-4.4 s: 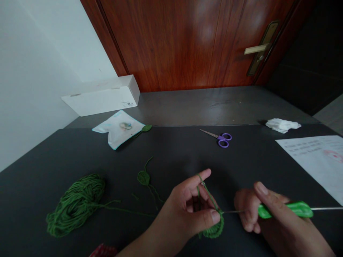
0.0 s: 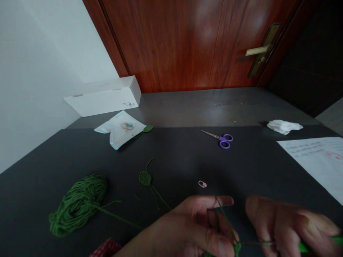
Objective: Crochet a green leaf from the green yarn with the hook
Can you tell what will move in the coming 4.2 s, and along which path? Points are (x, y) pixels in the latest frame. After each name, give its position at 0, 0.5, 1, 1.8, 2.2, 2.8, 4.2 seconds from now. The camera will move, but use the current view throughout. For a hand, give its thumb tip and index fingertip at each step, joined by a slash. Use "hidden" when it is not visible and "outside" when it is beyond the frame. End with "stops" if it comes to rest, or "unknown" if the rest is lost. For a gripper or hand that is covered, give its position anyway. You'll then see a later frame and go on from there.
green-handled crochet hook: hidden (293, 217) (270, 206) (284, 205) (271, 208) (266, 204) (287, 208)
green crochet leaf in progress: (232, 251) (223, 242) (226, 233) (228, 243) (230, 242) (235, 256) (236, 255)
left hand: outside/(238, 209) (239, 240)/(212, 176) (236, 230)/(199, 168) (242, 240)/(210, 175) (243, 242)/(213, 179) outside/(242, 211) outside/(238, 198)

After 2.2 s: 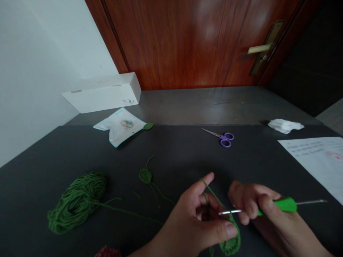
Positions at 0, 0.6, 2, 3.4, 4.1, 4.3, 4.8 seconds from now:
green-handled crochet hook: (274, 206) (268, 202) (291, 206) (304, 217) (311, 232) (310, 242) (287, 207)
green crochet leaf in progress: (231, 240) (237, 253) (237, 253) (225, 242) (224, 236) (223, 231) (223, 226)
left hand: (245, 240)/(214, 178) outside/(243, 209) outside/(239, 196) (242, 239)/(220, 185) (237, 232)/(211, 178) (232, 224)/(208, 175) (226, 217)/(207, 173)
right hand: (264, 198)/(251, 222) (255, 180)/(263, 224) (276, 195)/(275, 233) (285, 208)/(271, 241) (294, 235)/(266, 241) (283, 242)/(265, 253) (261, 192)/(258, 222)

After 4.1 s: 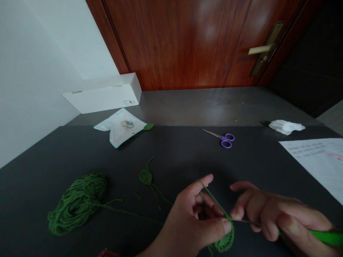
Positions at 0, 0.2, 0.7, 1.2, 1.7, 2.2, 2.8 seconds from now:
green-handled crochet hook: (314, 236) (313, 245) (289, 209) (296, 217) (306, 246) (272, 200) (289, 214)
green crochet leaf in progress: (225, 238) (224, 233) (224, 228) (223, 228) (221, 225) (227, 224) (220, 225)
left hand: (238, 235)/(212, 179) (233, 226)/(209, 176) (227, 219)/(208, 174) (224, 216)/(208, 176) (223, 215)/(207, 176) (229, 214)/(207, 172) (221, 211)/(207, 174)
right hand: (297, 239)/(268, 244) (285, 245)/(267, 256) (263, 194)/(260, 225) (266, 200)/(261, 231) (263, 228)/(255, 245) (254, 179)/(258, 212) (260, 194)/(257, 224)

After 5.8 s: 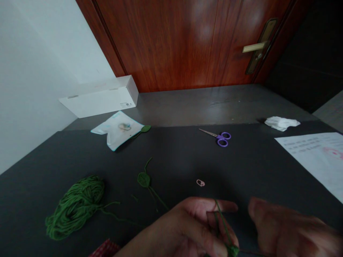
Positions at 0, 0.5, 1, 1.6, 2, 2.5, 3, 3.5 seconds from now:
green-handled crochet hook: hidden hidden (295, 224) (266, 206) (264, 207) (303, 243) (279, 221) (262, 206)
green crochet leaf in progress: (232, 251) (231, 251) (232, 252) (223, 234) (219, 240) (216, 250) (225, 251) (213, 243)
left hand: outside/(240, 212) outside/(240, 211) outside/(247, 217) (231, 228)/(213, 172) (232, 231)/(212, 173) outside/(229, 202) outside/(237, 216) (230, 238)/(215, 175)

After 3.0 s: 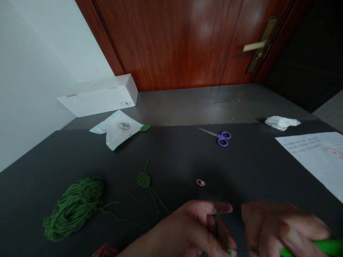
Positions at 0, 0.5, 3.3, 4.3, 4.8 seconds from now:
green-handled crochet hook: (281, 222) (264, 206) hidden (299, 221) (300, 224)
green crochet leaf in progress: (226, 252) (214, 243) (215, 243) (214, 240) (214, 239)
left hand: outside/(237, 216) (232, 239)/(216, 175) (232, 239)/(221, 185) (228, 228)/(218, 181) (229, 227)/(218, 182)

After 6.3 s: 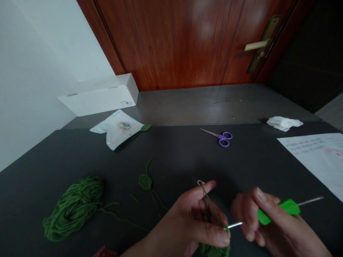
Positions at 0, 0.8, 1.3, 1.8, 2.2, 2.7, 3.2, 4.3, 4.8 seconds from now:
green-handled crochet hook: (278, 211) (280, 229) (284, 223) (280, 217) (296, 213) (307, 218) (299, 218) (303, 241) (309, 246)
green crochet leaf in progress: (217, 249) (220, 236) (232, 225) (238, 235) (246, 227) (254, 237) (249, 234) (237, 239) (227, 234)
left hand: (235, 247)/(217, 184) (232, 225)/(204, 171) (205, 184)/(207, 171) (200, 181)/(208, 174) (155, 170)/(166, 161) (220, 189)/(252, 224) (203, 199)/(213, 202) (241, 223)/(213, 168) (229, 217)/(202, 168)
right hand: (251, 191)/(251, 232) (260, 231)/(251, 241) (239, 229)/(257, 231) (246, 235)/(260, 229) (256, 229)/(270, 222) (269, 251)/(275, 230) (264, 251)/(271, 233) (253, 241)/(256, 242) unknown

